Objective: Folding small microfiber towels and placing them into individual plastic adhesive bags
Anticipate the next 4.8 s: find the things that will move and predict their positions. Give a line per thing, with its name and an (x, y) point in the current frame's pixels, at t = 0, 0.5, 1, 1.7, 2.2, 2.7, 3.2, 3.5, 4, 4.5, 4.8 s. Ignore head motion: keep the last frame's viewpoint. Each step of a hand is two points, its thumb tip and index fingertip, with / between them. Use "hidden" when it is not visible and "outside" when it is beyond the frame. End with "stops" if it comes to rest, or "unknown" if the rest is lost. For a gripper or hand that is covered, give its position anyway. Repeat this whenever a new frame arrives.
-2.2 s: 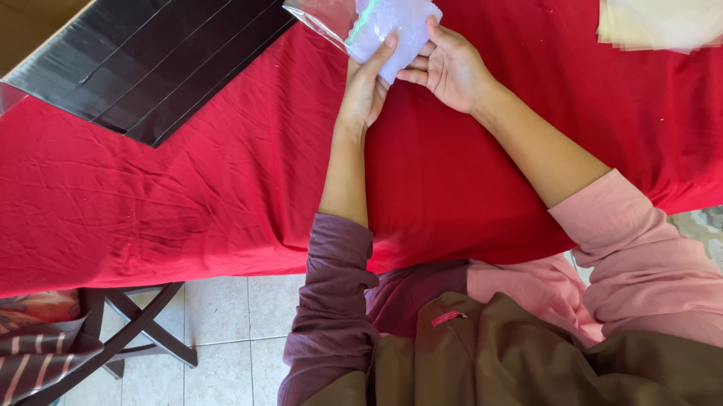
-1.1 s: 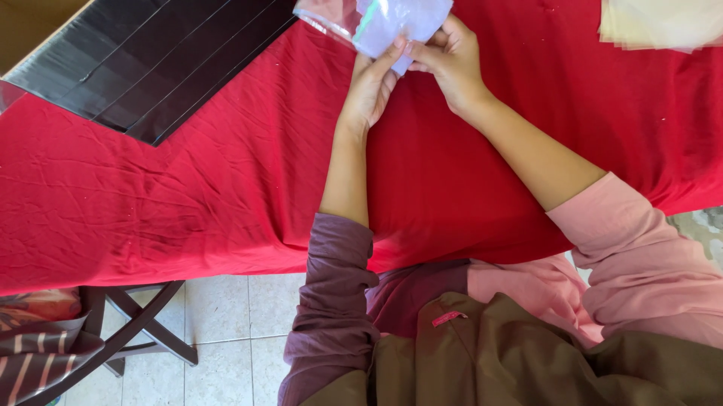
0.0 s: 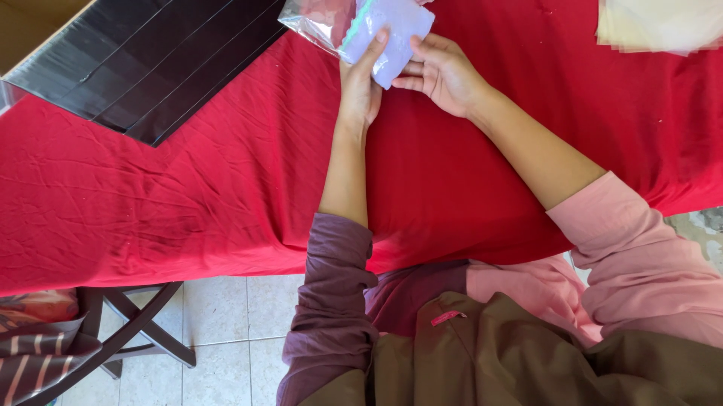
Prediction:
clear plastic bag with folded lavender and green towels: (371, 32) (378, 29) (368, 27) (377, 27) (377, 26) (377, 25) (386, 21) (397, 23) (363, 12) (379, 9) outside
left hand: (384, 32)/(381, 13) (398, 40)/(391, 18) (392, 36)/(383, 14) (409, 47)/(404, 23) (412, 51)/(406, 23) (410, 48)/(404, 21) (398, 35)/(392, 29) (403, 39)/(392, 19) (381, 32)/(365, 14) (395, 37)/(388, 19) (372, 28)/(328, 8)
right hand: (411, 36)/(395, 33) (420, 25)/(394, 33) (406, 45)/(398, 25) (409, 44)/(401, 29) (411, 43)/(403, 33) (412, 39)/(402, 22) (415, 35)/(411, 2) (430, 17)/(421, 8) (433, 16)/(432, 22) (410, 44)/(414, 24) outside

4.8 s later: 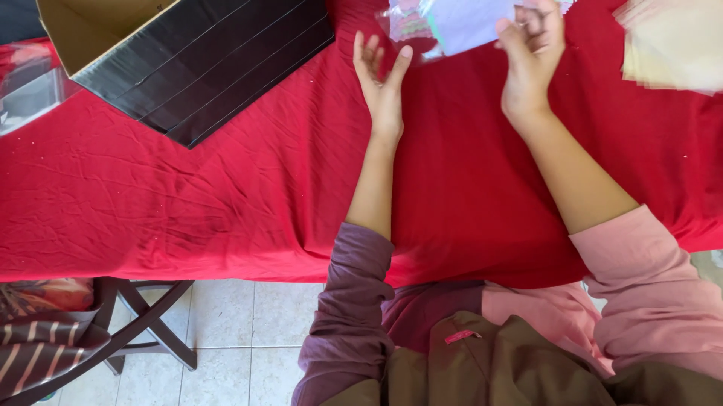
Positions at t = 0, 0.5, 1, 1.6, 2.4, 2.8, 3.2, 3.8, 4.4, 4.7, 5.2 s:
clear plastic bag with folded lavender and green towels: (463, 23) (449, 53) (445, 57) (446, 59) (445, 58) (446, 56) (451, 47) (437, 55) (446, 59) (444, 63) (435, 62)
left hand: (407, 53)/(365, 32) (439, 62)/(423, 25) (433, 56)/(432, 48) (435, 55)/(375, 9) (422, 49)/(379, 8) (425, 50)/(384, 7) (434, 52)/(428, 34) (420, 48)/(416, 44) (437, 55)/(419, 20) (436, 52)/(432, 43) (421, 49)/(420, 46)
right hand: (499, 22)/(521, 2) (473, 39)/(482, 22) (464, 43)/(471, 38) (466, 41)/(505, 5) (462, 44)/(500, 1) (462, 43)/(464, 35) (471, 33)/(472, 34) (455, 51)/(473, 17) (469, 30)/(492, 12) (470, 28)/(496, 6) (455, 51)/(472, 20)

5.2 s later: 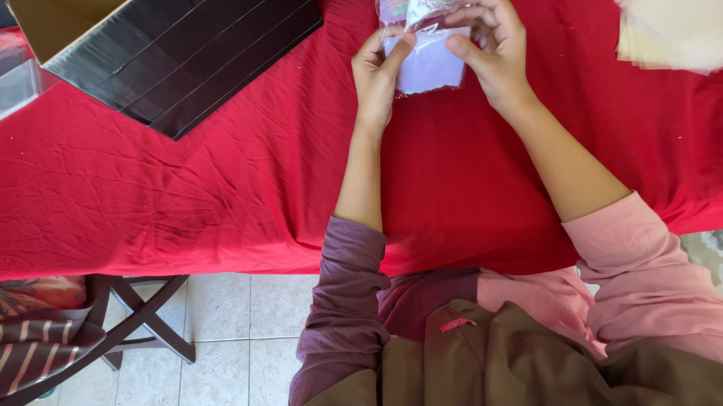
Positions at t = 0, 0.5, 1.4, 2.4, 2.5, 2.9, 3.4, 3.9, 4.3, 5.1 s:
left hand: (413, 36)/(412, 33) (406, 31)/(407, 19) (403, 34)/(409, 38) (423, 40)/(424, 36) (421, 39)/(423, 39) (412, 36)/(414, 36) (404, 32)/(414, 36) (383, 30)/(395, 46) (422, 38)/(400, 34) (407, 34)/(406, 56)
right hand: (447, 38)/(464, 5) (457, 24)/(464, 17) (460, 23)/(464, 20) (464, 19)/(472, 20) (462, 20)/(470, 19) (453, 30)/(459, 11) (465, 18)/(470, 37) (445, 45)/(444, 28) (436, 45)/(436, 36) (439, 46)/(438, 38)

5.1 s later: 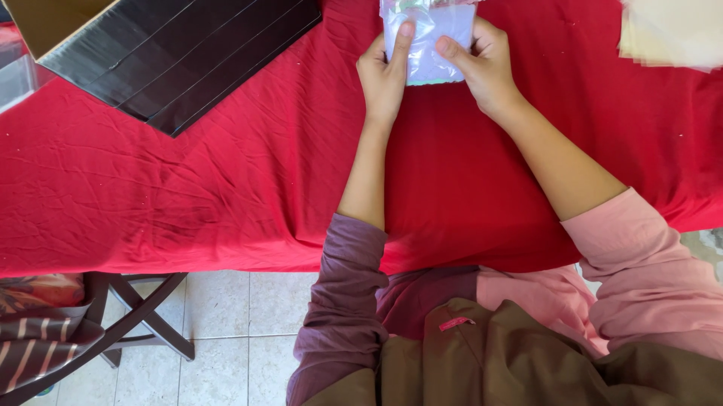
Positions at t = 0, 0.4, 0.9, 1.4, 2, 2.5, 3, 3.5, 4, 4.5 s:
left hand: (408, 28)/(406, 51) (410, 29)/(397, 62) (421, 36)/(413, 56) (409, 31)/(416, 30) (397, 27)/(405, 33) (408, 37)/(421, 23) (384, 28)/(391, 26) (385, 33)/(395, 50) (386, 32)/(398, 56) (384, 31)/(397, 58)
right hand: (440, 40)/(438, 33) (456, 26)/(456, 51) (456, 30)/(442, 33) (457, 27)/(473, 57) (455, 27)/(449, 18) (449, 41)/(442, 14) (457, 28)/(442, 34) (454, 28)/(441, 26) (459, 26)/(465, 45) (462, 23)/(459, 43)

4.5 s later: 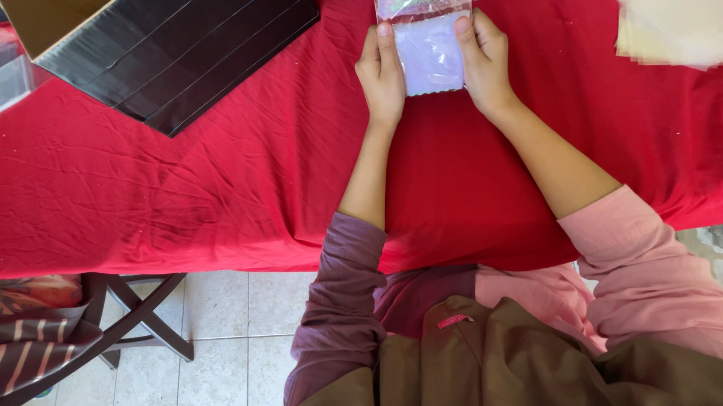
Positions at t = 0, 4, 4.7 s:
pink scalloped towel layered on a mint one: hidden (437, 1) (421, 62)
left hand: (383, 28)/(396, 55) (379, 27)/(393, 17) (348, 96)/(335, 93)
right hand: (462, 20)/(458, 40) outside/(523, 5) (456, 89)/(449, 91)

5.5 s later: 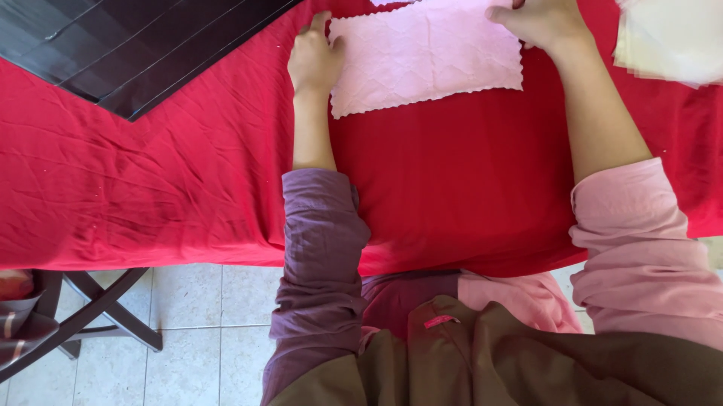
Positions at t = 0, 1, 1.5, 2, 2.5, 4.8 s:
left hand: (333, 42)/(326, 18) (420, 49)/(419, 17) (410, 38)/(392, 14) (358, 30)/(323, 15) (413, 47)/(415, 22) (401, 45)/(382, 15)
right hand: (492, 16)/(513, 21) (442, 33)/(442, 28) (441, 27)/(457, 30) unknown

